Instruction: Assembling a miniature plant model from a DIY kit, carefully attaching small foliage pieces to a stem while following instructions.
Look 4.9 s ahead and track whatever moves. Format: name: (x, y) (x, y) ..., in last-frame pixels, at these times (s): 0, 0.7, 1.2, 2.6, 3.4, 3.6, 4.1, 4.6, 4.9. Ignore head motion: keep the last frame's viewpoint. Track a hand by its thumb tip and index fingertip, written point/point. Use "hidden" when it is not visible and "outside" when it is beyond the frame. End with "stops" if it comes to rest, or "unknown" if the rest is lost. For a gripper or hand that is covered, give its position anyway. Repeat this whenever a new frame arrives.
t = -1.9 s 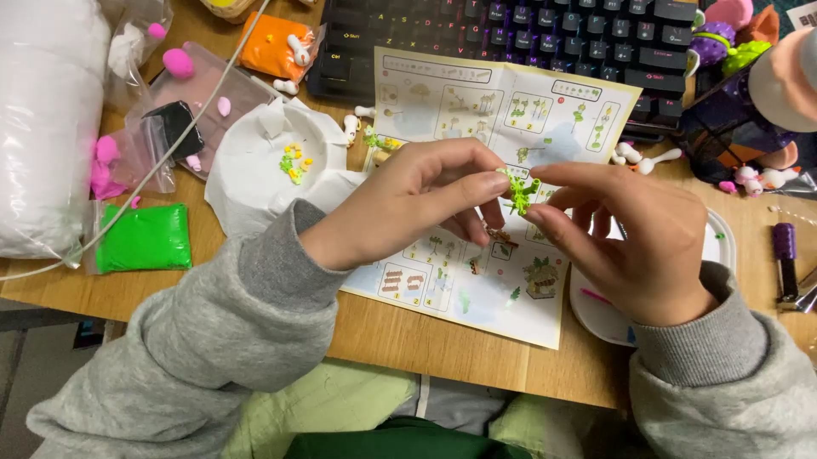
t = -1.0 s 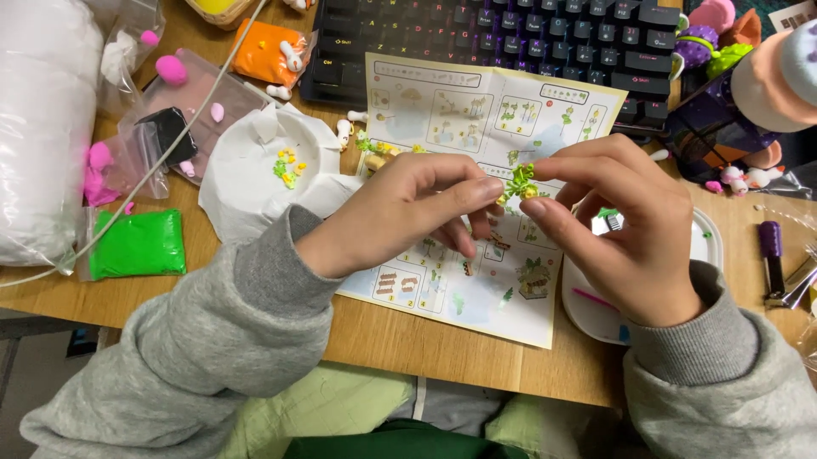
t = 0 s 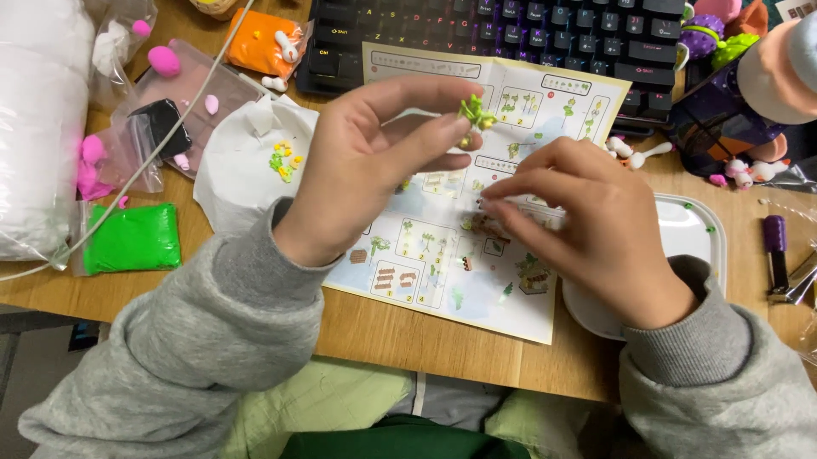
miniature green plant sprig with flowers: (474, 117) (464, 108) (463, 110) (503, 164) (511, 187) (509, 190) stops
left hand: (461, 128)/(474, 94) (448, 112)/(462, 90) (447, 116)/(460, 89) (492, 159)/(504, 148) (500, 188)/(507, 178) stops
right hand: (491, 206)/(488, 196) (468, 229)/(481, 221) (491, 227)/(504, 221) (555, 163)/(554, 156) (528, 172)/(531, 161) (528, 174)/(530, 164) (520, 183)/(533, 169) (516, 189)/(531, 177) (520, 186)/(536, 180)

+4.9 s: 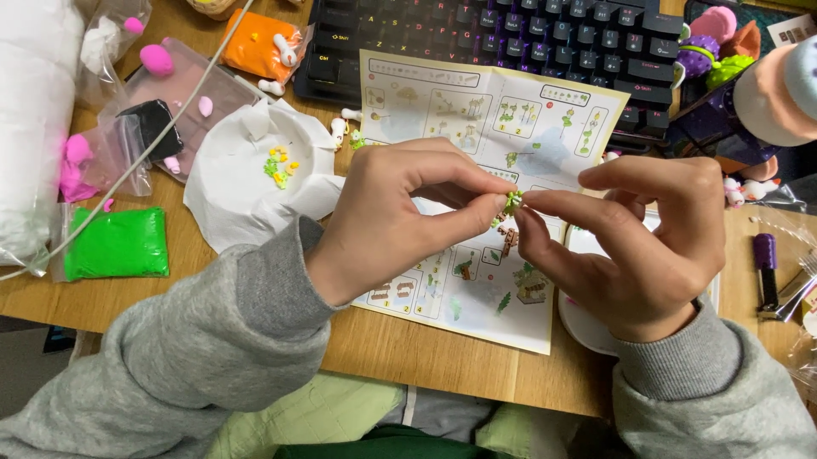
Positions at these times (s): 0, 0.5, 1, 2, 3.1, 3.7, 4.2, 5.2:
miniature green plant sprig with flowers: (511, 204) (509, 206) (512, 203) (528, 203) (534, 202) (531, 208) (531, 203) (501, 156)
left hand: (504, 202)/(511, 192) (504, 202)/(512, 195) (503, 199)/(513, 192) (517, 217)/(519, 198) (516, 215)/(513, 208) (514, 221)/(513, 213) (513, 211)/(515, 204) (482, 158)/(481, 154)
right hand: (523, 198)/(540, 193) (521, 197)/(533, 189) (521, 206)/(533, 200) (538, 204)/(555, 191) (526, 213)/(549, 205) (520, 218)/(552, 211) (524, 217)/(548, 205) (462, 243)/(464, 230)

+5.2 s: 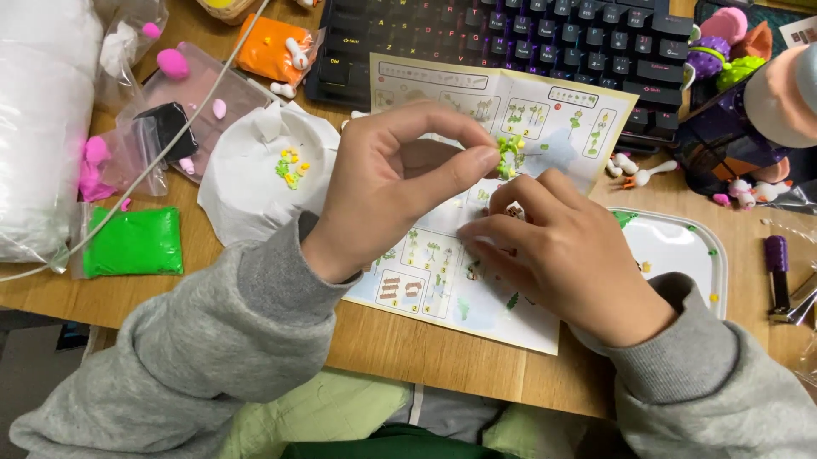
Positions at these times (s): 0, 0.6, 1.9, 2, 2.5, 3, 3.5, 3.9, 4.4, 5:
miniature green plant sprig with flowers: (509, 154) (515, 165) (509, 170) (509, 170) (515, 178) (515, 177) (514, 175) (531, 181) (537, 188) (531, 187)
tiny white flower piece: hidden hidden (521, 181) (521, 181) (523, 192) (522, 194) (518, 195) (532, 198) (534, 209) (528, 207)
left hand: (491, 156)/(489, 153) (499, 167)/(498, 162) (507, 179)/(499, 185) (506, 180)/(498, 186) (513, 191)/(504, 191) (513, 191)/(506, 190) (511, 189)/(502, 189) (519, 199)/(522, 185) (523, 206)/(525, 189) (520, 210)/(518, 195)
right hand: (470, 242)/(472, 229) (469, 238)/(479, 228) (535, 194)/(530, 181) (534, 196)/(531, 180) (529, 207)/(532, 194) (525, 203)/(532, 188) (525, 204)/(526, 192) (532, 201)/(555, 188) (538, 211)/(560, 196) (532, 210)/(547, 202)

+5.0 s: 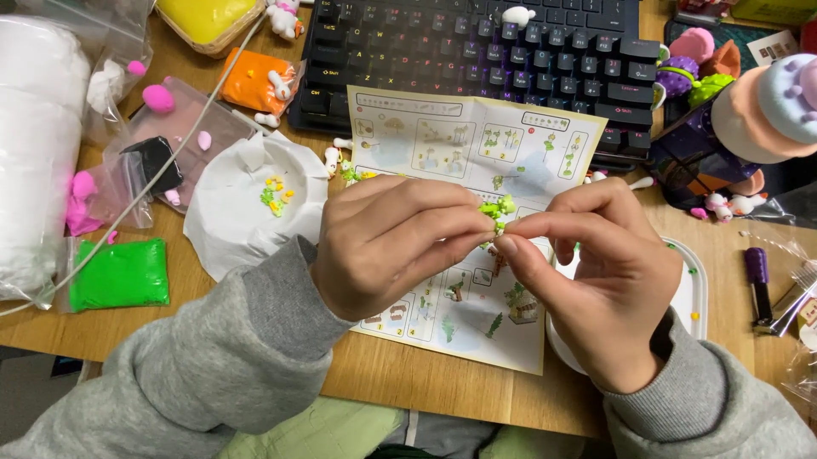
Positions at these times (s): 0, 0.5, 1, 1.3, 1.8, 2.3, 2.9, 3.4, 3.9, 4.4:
miniature green plant sprig with flowers: (498, 210) (499, 208) (498, 207) (481, 178) (470, 161) (482, 189) (484, 190) (491, 201) (499, 213) (503, 209)
tiny white flower piece: (499, 228) (502, 224) (500, 225) (484, 198) (453, 145) (468, 170) (471, 175) (481, 190) hidden hidden
left hand: (485, 235)/(483, 221) (489, 230)/(487, 215) (490, 233)/(487, 215) (470, 195)/(465, 182) (439, 156)/(450, 154) (457, 179)/(471, 180) (459, 181)/(467, 183) (466, 197)/(470, 195) (489, 235)/(483, 221) (490, 235)/(490, 222)
right hand: (503, 232)/(517, 224) (505, 229)/(521, 214) (504, 230)/(519, 218) (511, 223)/(512, 216) (443, 280)/(441, 268) (448, 265)/(461, 252) (451, 265)/(464, 256) (528, 216)/(528, 218) (517, 228)/(526, 226) (525, 223)/(523, 221)

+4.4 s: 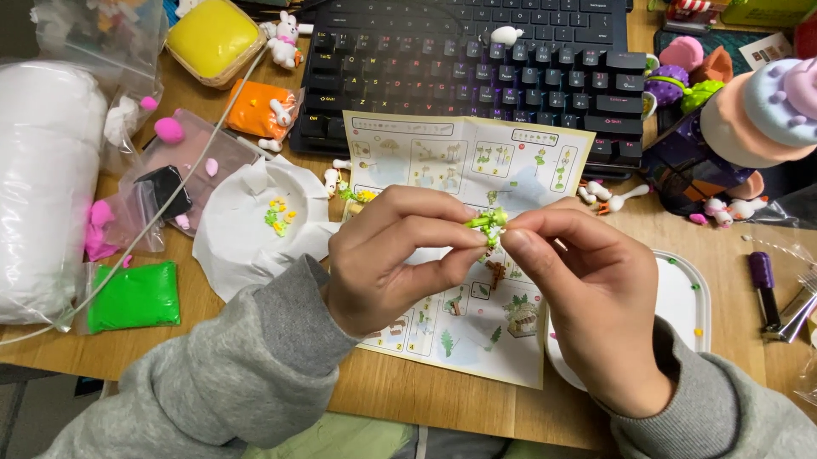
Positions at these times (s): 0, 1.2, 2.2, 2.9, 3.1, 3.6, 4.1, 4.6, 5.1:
miniature green plant sprig with flowers: (489, 224) (487, 222) (483, 216) (476, 219) (475, 222) (482, 235) (487, 245) stops
left hand: (475, 250)/(474, 238) (480, 245)/(475, 233) (479, 239)/(475, 225) (477, 245)/(468, 225) (474, 253)/(468, 232) (469, 275)/(474, 248) (468, 276)/(478, 258) (469, 290)/(482, 255) (474, 282)/(479, 255)
right hand: (512, 236)/(512, 234) (511, 236)/(510, 231) (514, 231)/(505, 220) (510, 237)/(494, 222) (510, 240)/(492, 229) (503, 249)/(496, 261) (496, 254)/(505, 276) (501, 256)/(493, 268) (504, 259)/(504, 274)

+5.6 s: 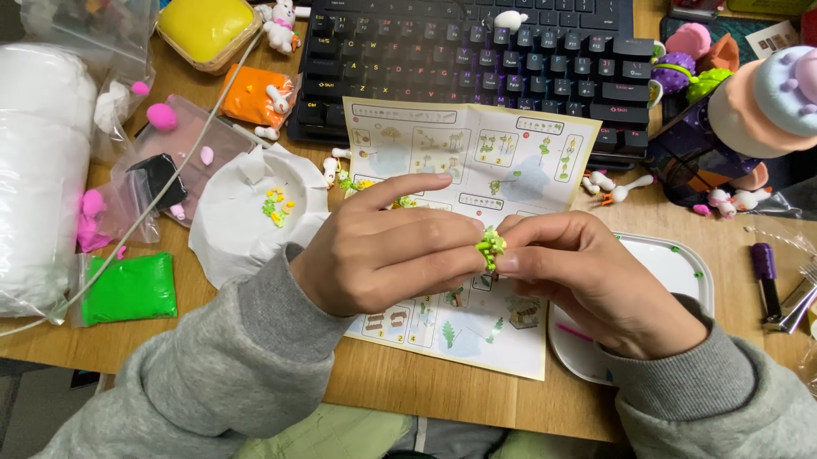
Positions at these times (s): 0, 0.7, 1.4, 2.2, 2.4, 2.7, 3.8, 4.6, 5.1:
miniature green plant sprig with flowers: (490, 245) (489, 242) (485, 242) (487, 245) (486, 245) (487, 245) (463, 222) (466, 216) (478, 231)
tiny white flower piece: hidden hidden hidden hidden hidden hidden (439, 211) (443, 208) (457, 224)
left hand: (478, 275)/(487, 254) (476, 270)/(473, 252) (473, 265)/(471, 251) (472, 264)/(470, 254) (474, 265)/(472, 255) (474, 265)/(471, 256) (439, 226)/(458, 223) (442, 219)/(447, 222) (451, 232)/(461, 228)
right hand: (500, 260)/(501, 263) (506, 259)/(504, 268) (498, 256)/(495, 260) (495, 261)/(494, 261) (496, 261)/(495, 261) (495, 263)/(495, 260) (455, 322)/(447, 299) (464, 313)/(468, 302) (460, 312)/(454, 296)

